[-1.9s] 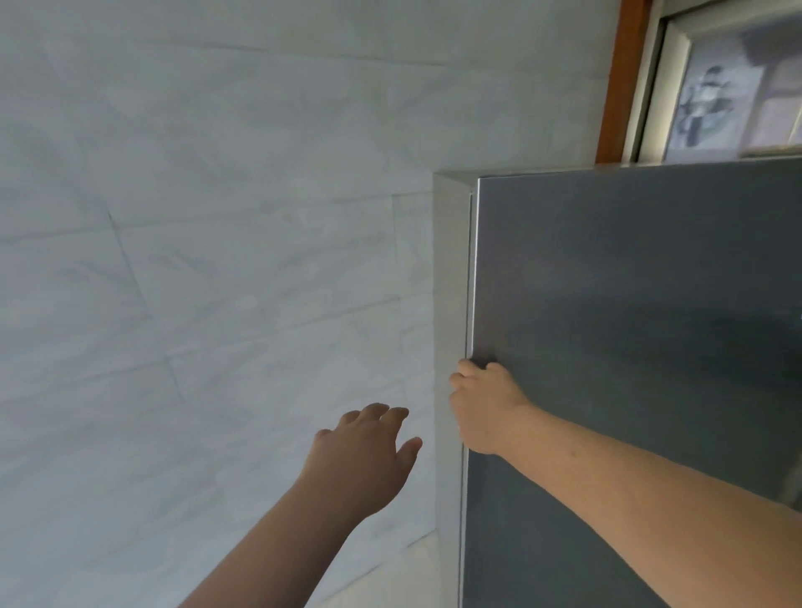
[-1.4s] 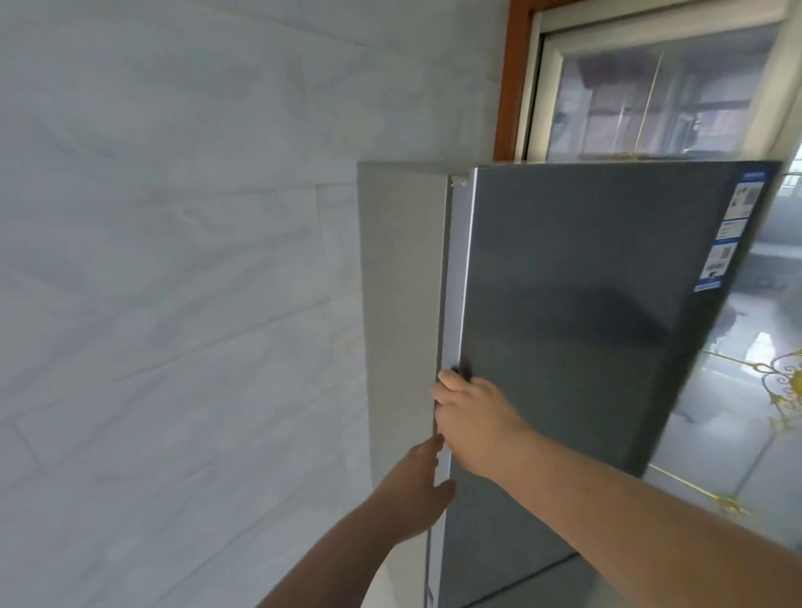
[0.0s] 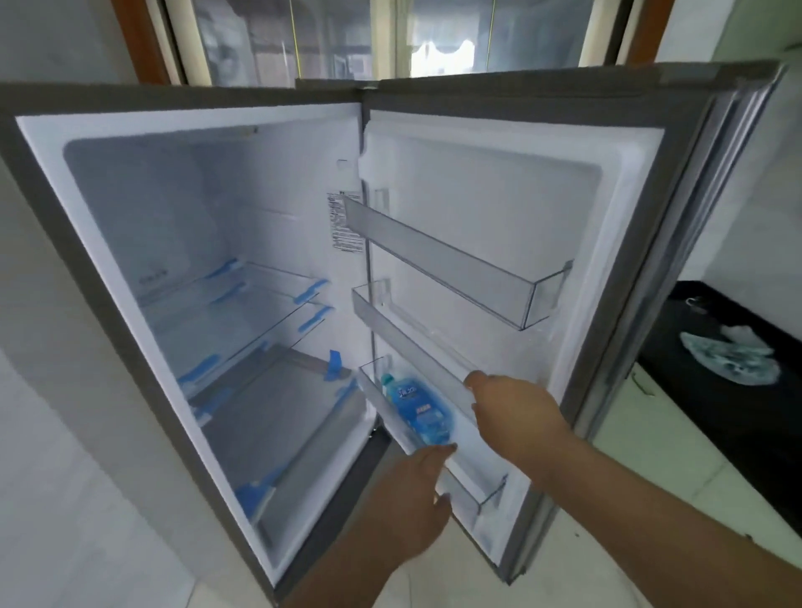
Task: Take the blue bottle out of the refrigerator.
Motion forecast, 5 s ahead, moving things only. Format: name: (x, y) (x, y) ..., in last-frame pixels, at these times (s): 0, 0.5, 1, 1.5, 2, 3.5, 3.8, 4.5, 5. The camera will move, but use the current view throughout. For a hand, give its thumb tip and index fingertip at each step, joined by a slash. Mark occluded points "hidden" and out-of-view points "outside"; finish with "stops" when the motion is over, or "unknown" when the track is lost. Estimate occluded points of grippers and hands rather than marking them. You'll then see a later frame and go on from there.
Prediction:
grey upper refrigerator door: (514, 307) (501, 275) (501, 257) stops
blue plastic bottle: (420, 409) (420, 409) (420, 409) (467, 411) (466, 425) (463, 416) (457, 419) (481, 453) (650, 592)
left hand: (450, 487)/(452, 434) (455, 408)/(459, 375) (430, 369)/(429, 350) (424, 371)/(423, 368) (429, 381)/(423, 366) (464, 351)/(466, 333) (466, 359)/(468, 339) (472, 434)/(479, 381) outside/(767, 566)
right hand: (486, 405)/(476, 386) (583, 344)/(563, 332) (543, 354)/(534, 344) (486, 373)/(496, 363) (481, 371)/(494, 363) (492, 393)/(500, 367) (493, 399)/(501, 362) (475, 494)/(498, 436) outside

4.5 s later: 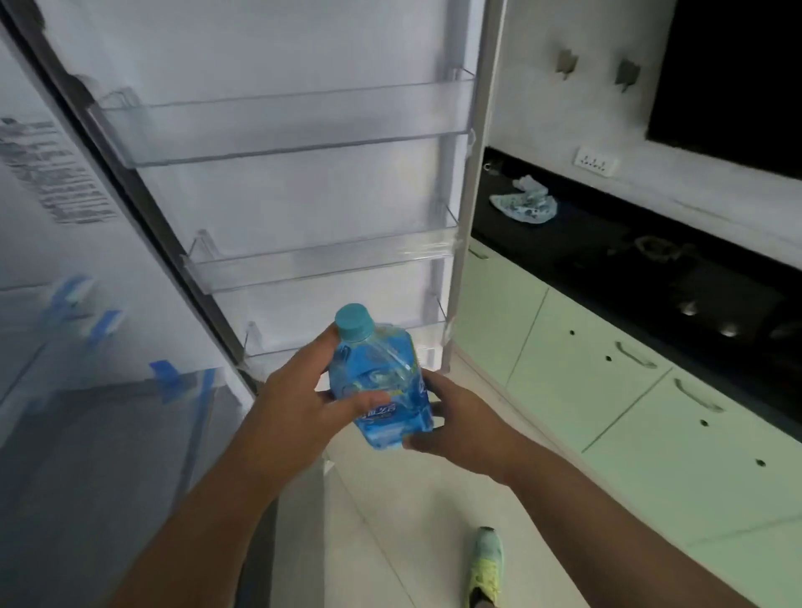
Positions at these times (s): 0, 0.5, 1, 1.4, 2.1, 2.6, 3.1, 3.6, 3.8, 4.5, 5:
blue plastic bottle: (378, 380) (606, 425) outside outside outside outside outside outside outside outside outside
left hand: (384, 395)/(363, 328) (672, 458)/(662, 373) outside outside outside unknown
right hand: (406, 443)/(402, 371) (615, 505)/(629, 429) outside outside outside outside outside outside outside outside outside

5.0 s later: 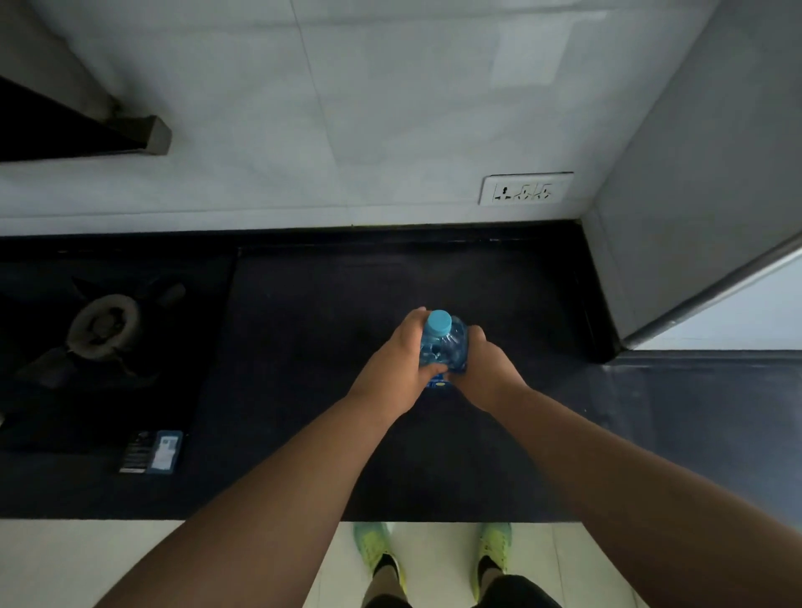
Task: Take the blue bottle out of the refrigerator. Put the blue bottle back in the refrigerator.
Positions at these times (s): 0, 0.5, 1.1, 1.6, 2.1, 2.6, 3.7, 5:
left hand: (439, 368)/(429, 310) (423, 352)/(404, 286) (121, 548)/(95, 516) outside unknown
right hand: (452, 374)/(463, 345) (473, 357)/(496, 315) (292, 409)/(286, 351) outside outside outside unknown

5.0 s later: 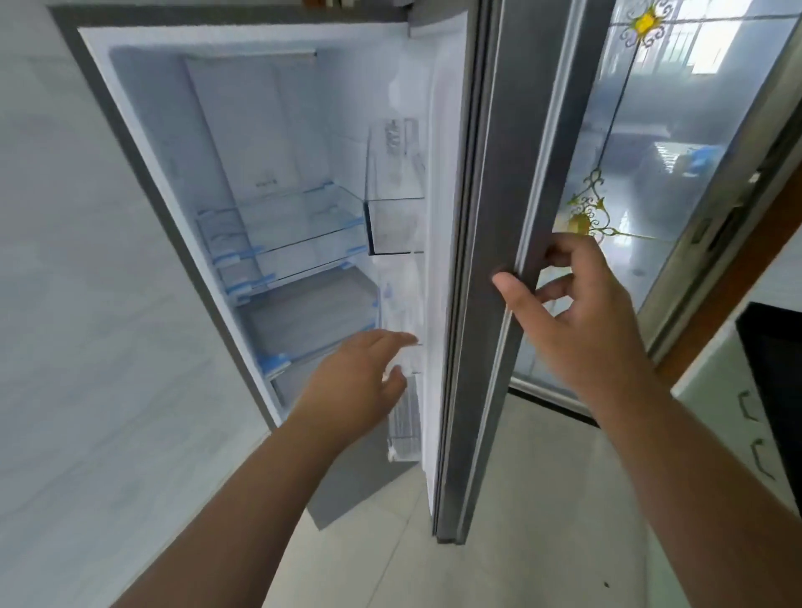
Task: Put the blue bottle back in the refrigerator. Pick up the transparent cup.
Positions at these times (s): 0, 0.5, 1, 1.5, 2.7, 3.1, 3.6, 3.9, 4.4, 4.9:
grey upper refrigerator door: (482, 251) (352, 224) (339, 215) (333, 198) (358, 305) (358, 305) (358, 305) hidden hidden hidden
left hand: (399, 364)/(415, 336) (301, 342)/(271, 317) (198, 283)/(186, 282) (181, 261)/(171, 259) (347, 454)/(368, 451) (453, 459)/(473, 453) (565, 366)/(579, 367) (647, 324)/(658, 329) (775, 309)/(778, 312) outside
right hand: (500, 276)/(532, 247) (266, 281)/(283, 216) (238, 252)/(233, 204) (219, 243)/(213, 200) (381, 551)/(414, 536) (503, 558)/(541, 551) (638, 428)/(669, 433) (714, 388)/(744, 395) outside outside

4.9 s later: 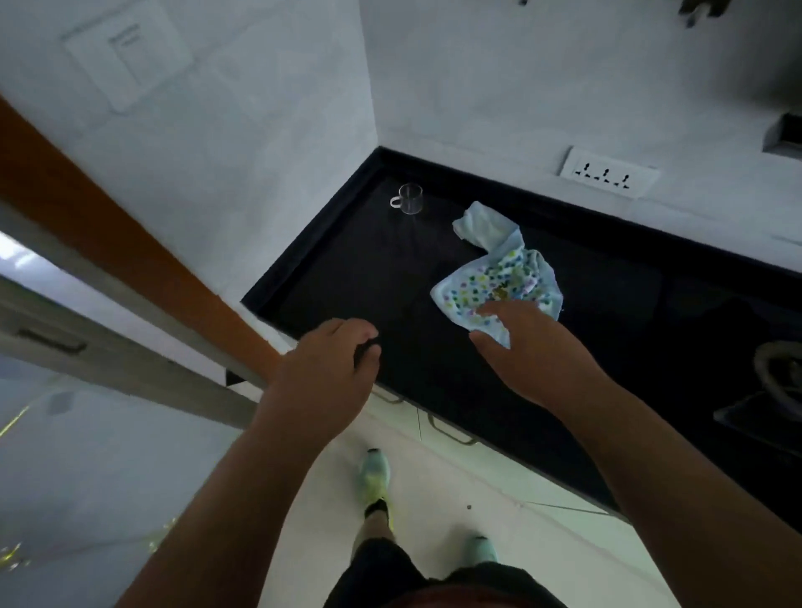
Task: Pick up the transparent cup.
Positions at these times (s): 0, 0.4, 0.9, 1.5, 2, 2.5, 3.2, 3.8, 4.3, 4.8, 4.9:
small transparent cup with handle: (410, 199) (410, 199) (410, 199) (413, 198) (434, 206) (450, 177) (538, 140) (716, 486) hidden hidden hidden
left hand: (374, 346)/(374, 331) (387, 257)/(391, 252) (389, 214)/(388, 200) (400, 200)/(396, 195) (419, 210)/(417, 211) (427, 183)/(428, 177) (497, 130)/(500, 132) (676, 421)/(674, 425) unknown
right hand: (473, 331)/(480, 307) (454, 276)/(469, 264) (420, 224)/(433, 209) (427, 223)/(439, 207) (436, 217)/(451, 183) (433, 189)/(459, 152) (501, 149)/(563, 94) (651, 455)/outside unknown

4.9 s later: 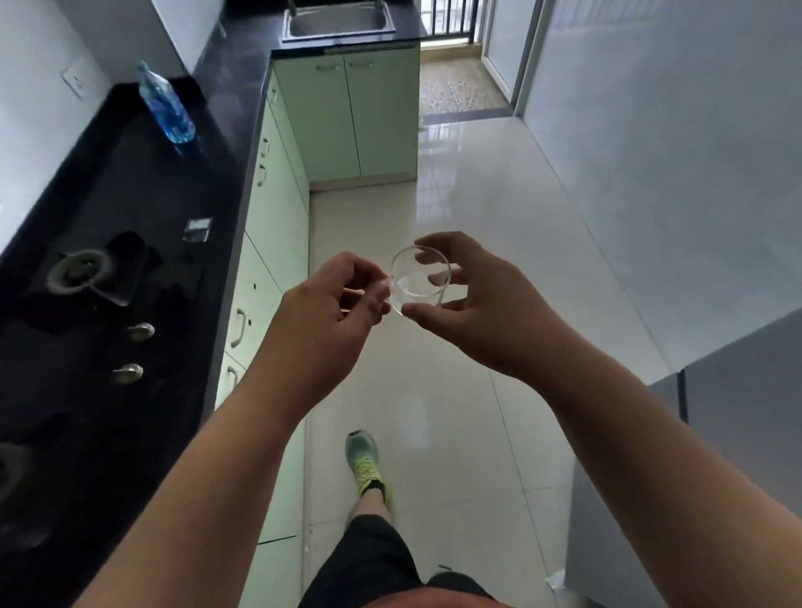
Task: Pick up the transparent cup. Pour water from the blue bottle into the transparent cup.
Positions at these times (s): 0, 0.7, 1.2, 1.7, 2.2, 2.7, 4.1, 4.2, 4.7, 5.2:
blue plastic bottle: (167, 107) (167, 107) (167, 107) (167, 107) (167, 107) (167, 107) (171, 99) (177, 96) stops
small transparent cup with handle: (419, 278) (366, 95) (407, 34) outside outside outside (172, 104) (175, 107) (177, 115) (185, 118)
left hand: (384, 285)/(383, 283) (349, 106)/(349, 108) (391, 43)/(392, 45) (376, 9)/(376, 13) outside (212, 2)/(216, 11) (173, 107)/(177, 117) (175, 109)/(180, 120) (180, 118)/(186, 128) (193, 126)/(188, 129)
right hand: (404, 307)/(419, 240) (359, 119)/(372, 84) (401, 53)/(404, 28) (386, 16)/outside outside (224, 8)/outside (158, 63)/(146, 65) (160, 63)/(151, 63) stops

